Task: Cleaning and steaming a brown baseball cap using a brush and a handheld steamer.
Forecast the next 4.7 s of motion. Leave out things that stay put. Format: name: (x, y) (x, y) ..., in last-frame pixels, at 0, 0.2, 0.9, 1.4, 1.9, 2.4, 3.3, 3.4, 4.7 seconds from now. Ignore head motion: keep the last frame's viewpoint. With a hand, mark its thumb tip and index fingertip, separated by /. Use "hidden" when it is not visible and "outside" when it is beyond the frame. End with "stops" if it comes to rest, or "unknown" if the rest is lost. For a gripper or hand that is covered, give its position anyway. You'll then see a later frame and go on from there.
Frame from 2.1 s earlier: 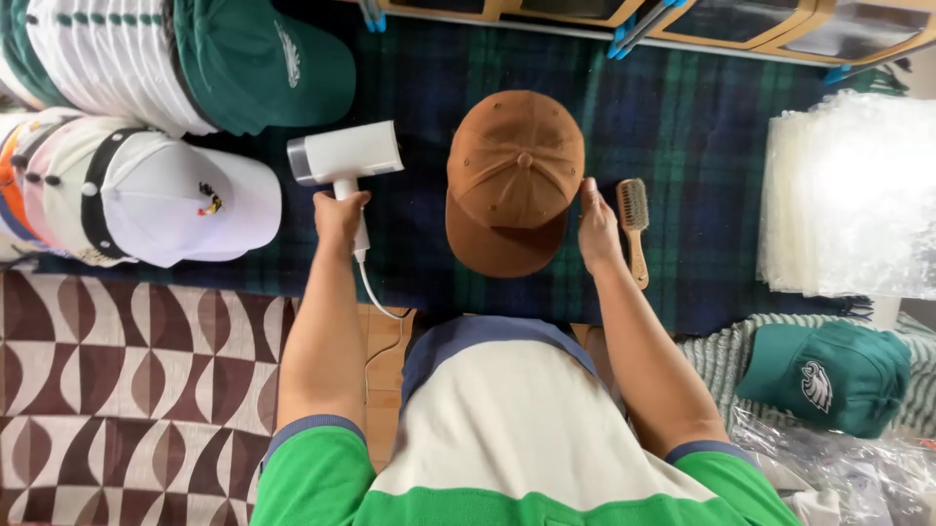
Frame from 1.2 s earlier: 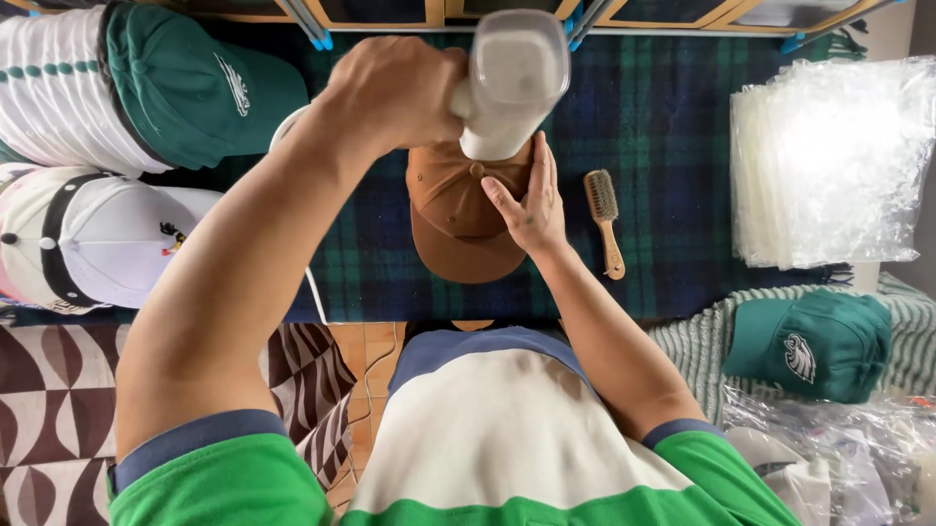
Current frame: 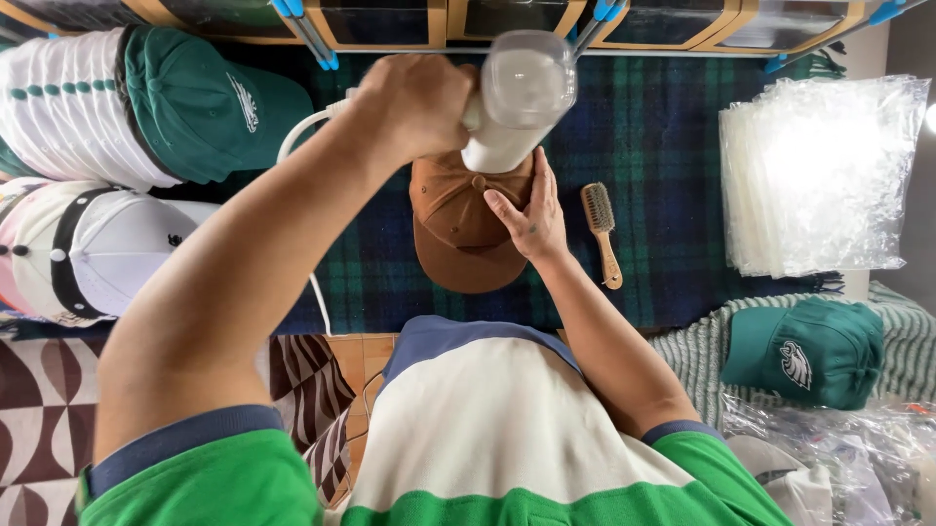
white handheld steamer: (516, 105) (507, 101) (443, 97) (408, 65) (361, 133) (421, 109) (472, 40) (482, 50) (505, 107)
left hand: (463, 137)/(462, 112) (459, 131)/(449, 111) (402, 139)/(397, 115) (384, 96)/(381, 87) (360, 161)/(349, 168) (411, 155)/(375, 130) (444, 64)/(429, 48) (447, 74)/(435, 55) (468, 150)/(446, 123)
right hand: (490, 194)/(539, 148) (490, 193)/(539, 149) (493, 193)/(540, 149) (499, 173)/(536, 139) (504, 158)/(533, 132) (493, 188)/(535, 145) (495, 195)/(536, 150) (494, 196)/(537, 151) (536, 155)/(525, 139)

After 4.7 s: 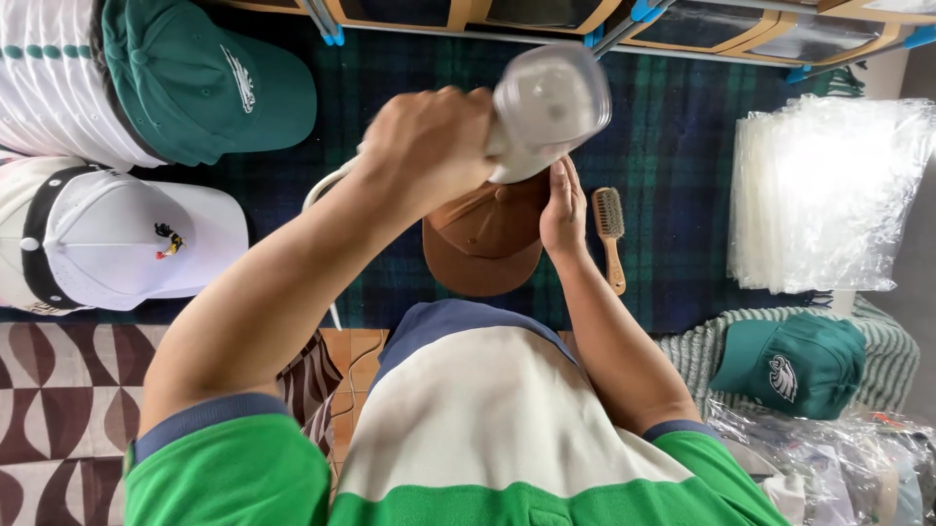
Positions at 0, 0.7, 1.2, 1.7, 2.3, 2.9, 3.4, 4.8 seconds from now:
white handheld steamer: (540, 117) (489, 109) (467, 134) (458, 144) (365, 209) (365, 152) (371, 131) (429, 108)
left hand: (496, 160)/(474, 128) (452, 152)/(427, 127) (441, 192)/(406, 155) (434, 199)/(405, 178) (383, 240)/(374, 232) (372, 185)/(364, 189) (373, 163)/(366, 174) (423, 163)/(387, 150)
right hand: (560, 164)/(547, 142) (555, 162)/(548, 137) (558, 163)/(557, 134) (513, 139)/(502, 118) (512, 138)/(509, 115) (511, 140)/(509, 117) (508, 141)/(506, 115) (528, 132)/(523, 114)

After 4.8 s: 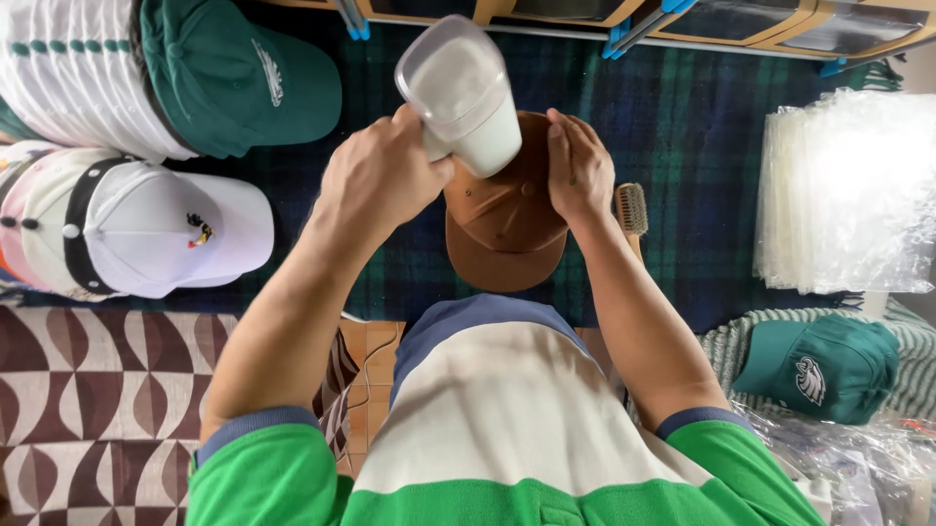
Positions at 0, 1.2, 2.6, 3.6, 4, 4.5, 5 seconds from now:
white handheld steamer: (461, 99) (484, 135) (389, 213) (451, 265) (693, 162) (631, 203) (637, 187)
left hand: (453, 155)/(418, 142) (453, 191)/(425, 161) (404, 238)/(396, 241) (475, 316)/(474, 299) (633, 265)/(644, 215) (511, 108)/(525, 111) (516, 105)/(522, 115)
right hand: (556, 125)/(551, 107) (576, 136)/(568, 122) (577, 140)/(565, 124) (471, 349)/(472, 300) (642, 227)/(650, 216) (638, 252)/(649, 256) (647, 239)/(654, 226)

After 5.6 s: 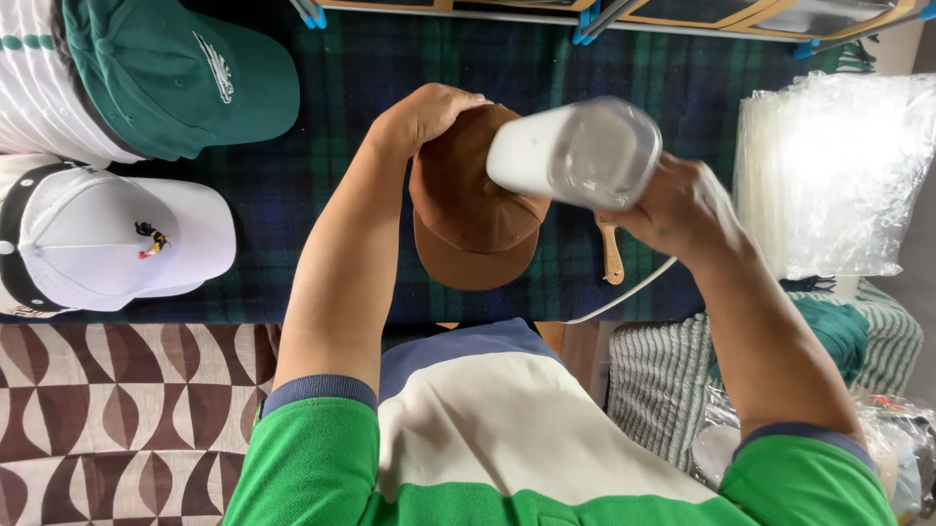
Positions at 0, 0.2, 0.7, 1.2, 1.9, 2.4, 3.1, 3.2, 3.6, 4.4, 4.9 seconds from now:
white handheld steamer: (572, 155) (586, 136) (572, 143) (565, 124) (612, 168) (555, 119) (613, 180) (618, 209) (601, 166) (602, 175) (620, 198)
left hand: (483, 96)/(491, 112) (488, 96)/(494, 114) (488, 96)/(493, 112) (487, 98)/(496, 108) (458, 172)/(430, 129) (456, 169)/(429, 127) (504, 113)/(487, 91) (512, 110)/(488, 100) (519, 110)/(494, 114) (507, 89)/(465, 74) (475, 117)/(464, 94)
right hand: (600, 210)/(621, 165) (611, 197)/(628, 157) (595, 203)/(615, 164) (586, 184)/(608, 170) (619, 230)/(610, 216) (553, 181)/(582, 146) (623, 199)/(610, 225) (624, 236)/(607, 250) (607, 219)/(626, 220) (613, 233)/(639, 216) (618, 235)/(610, 262)

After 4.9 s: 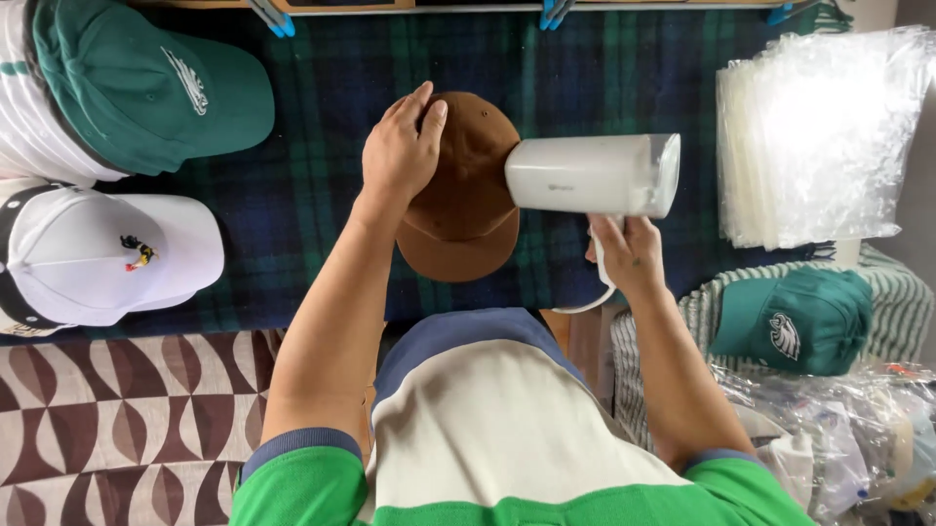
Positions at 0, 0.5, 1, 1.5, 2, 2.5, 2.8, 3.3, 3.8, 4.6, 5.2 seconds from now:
white handheld steamer: (594, 177) (599, 165) (601, 180) (564, 64) (595, 181) (534, 116) (555, 51) (592, 229) (531, 260) (511, 283) (540, 267)
left hand: (439, 106)/(429, 86) (446, 95)/(439, 95) (401, 222)/(394, 206) (412, 252)/(398, 231) (450, 87)/(462, 91) (450, 90)/(462, 100) (420, 93)/(444, 94) (408, 245)/(408, 231) stops
right hand: (594, 214)/(590, 242) (605, 199)/(590, 206) (610, 203)/(596, 211) (584, 78)/(577, 103) (603, 221)/(598, 240) (546, 182)/(565, 151) (572, 70)/(574, 90) (596, 255)/(585, 250) (527, 303)/(546, 303) (527, 319)/(538, 319) (527, 299)/(556, 284)

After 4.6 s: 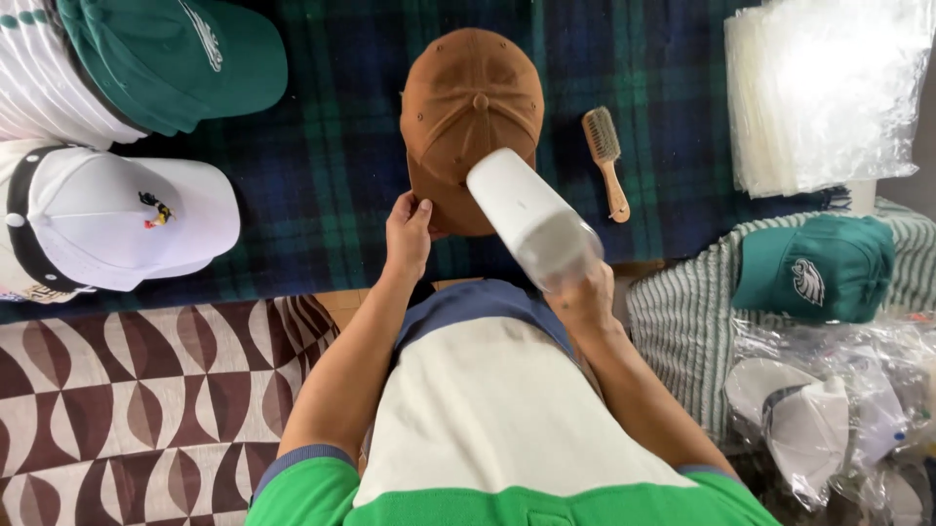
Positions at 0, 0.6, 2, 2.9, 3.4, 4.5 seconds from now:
white handheld steamer: (534, 219) (564, 198) (595, 79) (574, 76) outside (432, 126)
left hand: (425, 200)/(427, 190) (424, 200)/(424, 188) (498, 29)/(501, 33) (499, 22)/(503, 32) (413, 0)/outside (524, 217)/(500, 170)
right hand: (552, 255)/(563, 253) (551, 232)/(581, 214) (608, 138)/(628, 119) (590, 134)/(611, 93) outside/(594, 22) (467, 226)/(476, 181)

